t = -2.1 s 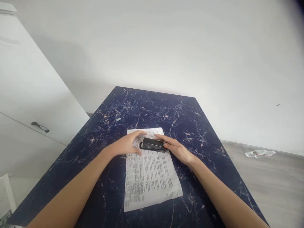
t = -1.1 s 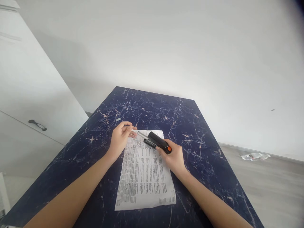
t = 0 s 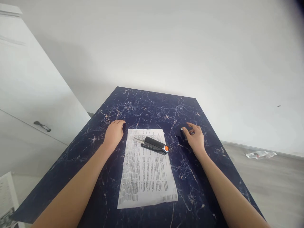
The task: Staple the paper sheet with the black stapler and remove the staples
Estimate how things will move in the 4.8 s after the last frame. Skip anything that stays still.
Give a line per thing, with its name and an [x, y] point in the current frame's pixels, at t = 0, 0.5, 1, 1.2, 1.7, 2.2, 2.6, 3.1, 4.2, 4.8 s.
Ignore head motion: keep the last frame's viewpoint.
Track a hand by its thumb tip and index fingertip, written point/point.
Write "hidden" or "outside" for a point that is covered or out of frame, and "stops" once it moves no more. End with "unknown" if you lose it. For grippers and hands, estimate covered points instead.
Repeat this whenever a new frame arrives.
black stapler: [155, 146] [155, 146] [155, 146] [156, 146] [156, 146] [154, 148] [158, 146] [176, 140] hidden [177, 158]
printed paper sheet: [147, 167] [147, 167] [147, 167] [147, 167] [147, 167] [146, 169] [143, 172] [146, 163] [139, 159] [142, 159]
left hand: [123, 126]/[126, 122] [130, 127]/[134, 126] [141, 139]/[144, 138] [142, 143]/[145, 143] [138, 143]/[142, 142] [145, 145]/[146, 144] [148, 143]/[148, 138] [141, 134]/[142, 132] [136, 131]/[136, 129] [137, 132]/[137, 129]
right hand: [184, 129]/[185, 127] [192, 130]/[190, 130] [190, 131]/[188, 132] [189, 131]/[187, 132] [190, 131]/[188, 132] [154, 153]/[153, 146] [159, 148]/[158, 141] [177, 144]/[175, 139] [153, 157]/[147, 148] [177, 159]/[173, 155]

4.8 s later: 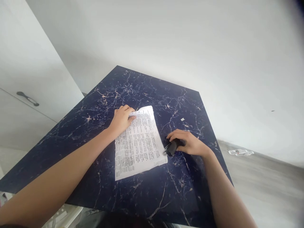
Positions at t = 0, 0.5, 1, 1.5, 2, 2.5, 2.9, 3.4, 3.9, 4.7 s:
black stapler: [173, 146] [146, 140] [174, 147] [174, 147] [173, 146] [175, 144] [175, 141] [174, 139] [174, 143] [172, 144]
printed paper sheet: [139, 143] [139, 151] [166, 153] stops
left hand: [135, 116]/[136, 114] [136, 114]/[141, 113] [145, 123]/[151, 126] [150, 123]/[156, 126] [163, 135]/[164, 135] [153, 128]/[153, 122] [166, 151]/[171, 141] [166, 153]/[168, 148] [160, 136]/[163, 134] [158, 138]/[162, 138]
right hand: [174, 147]/[171, 142] [149, 144]/[149, 136] [176, 153]/[173, 142] [185, 150]/[179, 141] [180, 155]/[171, 149] [176, 148]/[175, 144] [176, 155]/[175, 149] [171, 154]/[169, 149] [175, 144]/[173, 136] [175, 145]/[171, 137]

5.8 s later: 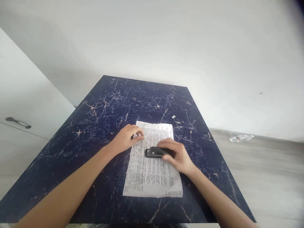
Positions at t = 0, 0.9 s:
black stapler: [160, 152] [126, 147]
printed paper sheet: [153, 159] [120, 159]
left hand: [145, 139]/[143, 136] [106, 138]/[110, 132]
right hand: [164, 150]/[159, 144] [116, 124]/[117, 114]

